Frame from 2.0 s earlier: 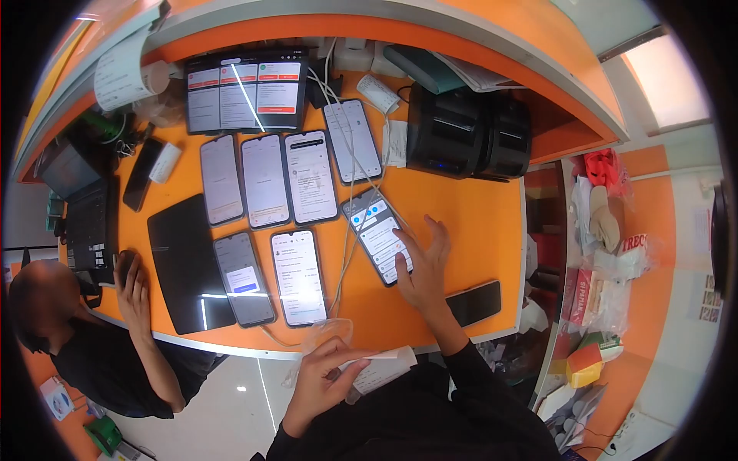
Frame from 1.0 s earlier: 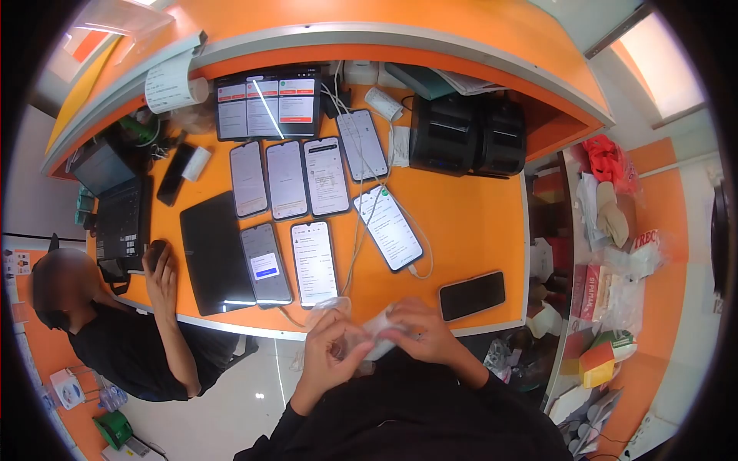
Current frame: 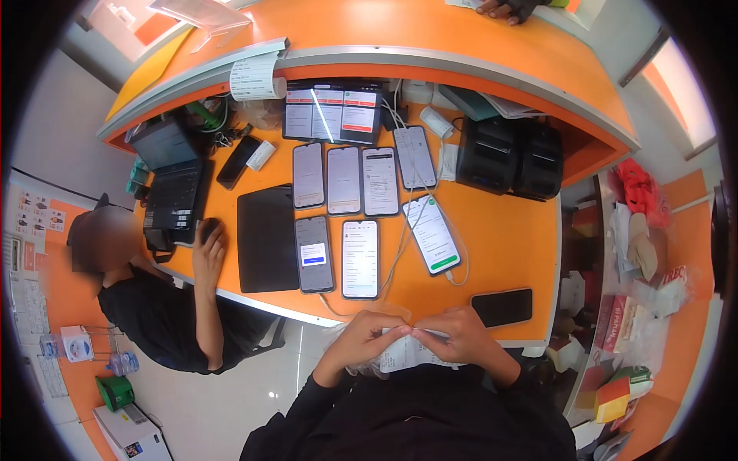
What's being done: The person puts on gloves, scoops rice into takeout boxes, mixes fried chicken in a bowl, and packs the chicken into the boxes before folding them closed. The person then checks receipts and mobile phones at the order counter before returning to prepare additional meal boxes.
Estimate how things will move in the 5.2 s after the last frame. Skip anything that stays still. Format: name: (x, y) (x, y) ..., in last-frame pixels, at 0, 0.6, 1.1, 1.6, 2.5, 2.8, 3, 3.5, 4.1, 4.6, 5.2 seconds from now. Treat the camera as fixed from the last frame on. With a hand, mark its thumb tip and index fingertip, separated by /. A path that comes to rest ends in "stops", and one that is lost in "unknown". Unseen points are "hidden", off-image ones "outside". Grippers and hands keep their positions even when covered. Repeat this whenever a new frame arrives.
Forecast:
white printed receipt: (406, 352) (409, 345) (402, 341) (348, 315) (227, 77) (211, 83) (210, 86) hidden hidden hidden outside
torn-off white receipt piece: hidden (457, 344) (457, 336) (463, 302) (251, 100) (236, 89) (227, 89) (245, 78) hidden hidden hidden
clear plastic glove: (361, 363) (369, 368) (366, 369) (324, 350) (188, 143) (171, 149) (171, 149) (161, 134) (171, 127) (175, 126) outside
left hand: (406, 331)/(408, 331) (418, 341)/(417, 333) (415, 328)/(417, 328) (344, 287)/(351, 296) (231, 84)/(231, 65) (198, 81)/(200, 76) (201, 77)/(199, 75) (221, 68)/(222, 61) (230, 66)/(229, 63) (224, 57)/(219, 54) outside
right hand: (418, 335)/(417, 330) (427, 345)/(435, 329) (430, 339)/(440, 319) (440, 297)/(448, 269) (265, 71)/(258, 68) (252, 68)/(258, 58) (248, 64)/(255, 57) (259, 54)/(268, 57) (236, 89)/(247, 64) (236, 97)/(247, 55) outside/(519, 458)

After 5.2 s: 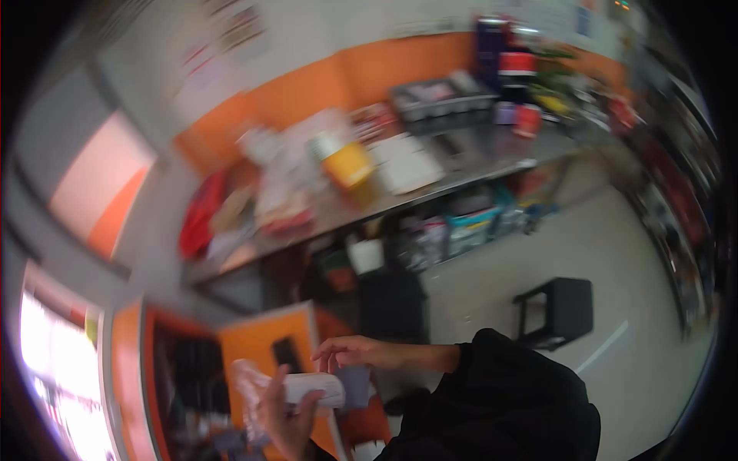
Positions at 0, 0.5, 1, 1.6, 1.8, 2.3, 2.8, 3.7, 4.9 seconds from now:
white printed receipt: (321, 390) (600, 236) (622, 161) (653, 146) (654, 135) (665, 109) (675, 92) (678, 89) hidden
clear plastic glove: (250, 398) (570, 208) (598, 137) (641, 143) (648, 137) (661, 111) (671, 95) (669, 84) (658, 105)
left hand: (320, 395)/(274, 375) (596, 240)/(592, 215) (620, 156)/(617, 156) (652, 145)/(651, 146) (654, 134)/(651, 135) (665, 105)/(664, 105) (675, 88)/(674, 87) (675, 86)/(678, 86) (666, 112)/(667, 109)
right hand: (336, 364)/(314, 361) (607, 229)/(600, 227) (630, 160)/(631, 161) (656, 145)/(656, 146) (657, 133)/(657, 134) (667, 108)/(667, 108) (678, 91)/(677, 89) stops

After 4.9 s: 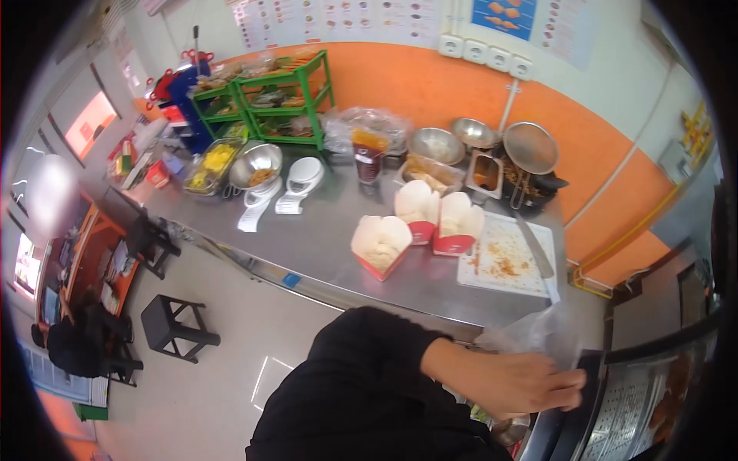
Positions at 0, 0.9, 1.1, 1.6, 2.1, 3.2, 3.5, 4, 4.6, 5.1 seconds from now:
red and white takeout box of rice: (381, 245) (384, 245) (383, 245) (331, 195) (340, 170) stops
red and white takeout box of rice: (416, 211) (417, 210) (417, 209) (371, 202) (373, 173) (377, 167) stops
red and white takeout box of rice: (458, 225) (458, 225) (458, 225) (458, 225) (458, 225) (411, 197) (404, 176) (420, 217) (418, 201) (418, 201)
clear plastic glove: (533, 337) (336, 223) (339, 219) (293, 201) hidden (361, 223) (358, 226) (373, 263) (350, 200) (294, 241)
left hand: (532, 407)/(561, 402) (357, 263)/(369, 208) (360, 261)/(376, 213) (329, 217)/(320, 182) (335, 191)/(331, 160) (364, 189)/(374, 196) (367, 190)/(375, 201) (409, 236)/(394, 228) (355, 231)/(363, 224) (286, 234)/(298, 223)

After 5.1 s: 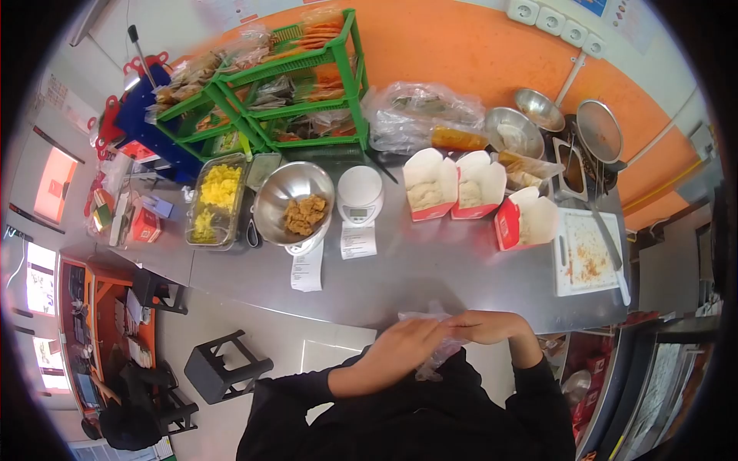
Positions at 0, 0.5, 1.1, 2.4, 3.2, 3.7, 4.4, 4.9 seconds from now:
white printed order slip: (359, 240) (359, 240) (359, 240) (359, 241) (360, 255) (360, 256) stops
clear plastic glove: (434, 340) (388, 321) (390, 330) (392, 274) (371, 214) (368, 192) (371, 210) (453, 361)
left hand: (436, 348)/(448, 330) (386, 369)/(394, 354) (392, 360)/(398, 350) (355, 266)/(332, 242) (348, 261)/(342, 244) (356, 274)/(342, 241) (357, 276)/(341, 247) (349, 316)/(354, 307)
right hand: (448, 333)/(434, 333) (418, 317)/(386, 315) (416, 319)/(381, 319) (367, 250)/(378, 249) (344, 209)/(358, 180) (340, 202)/(358, 169) (345, 213)/(360, 178) (427, 345)/(432, 330)

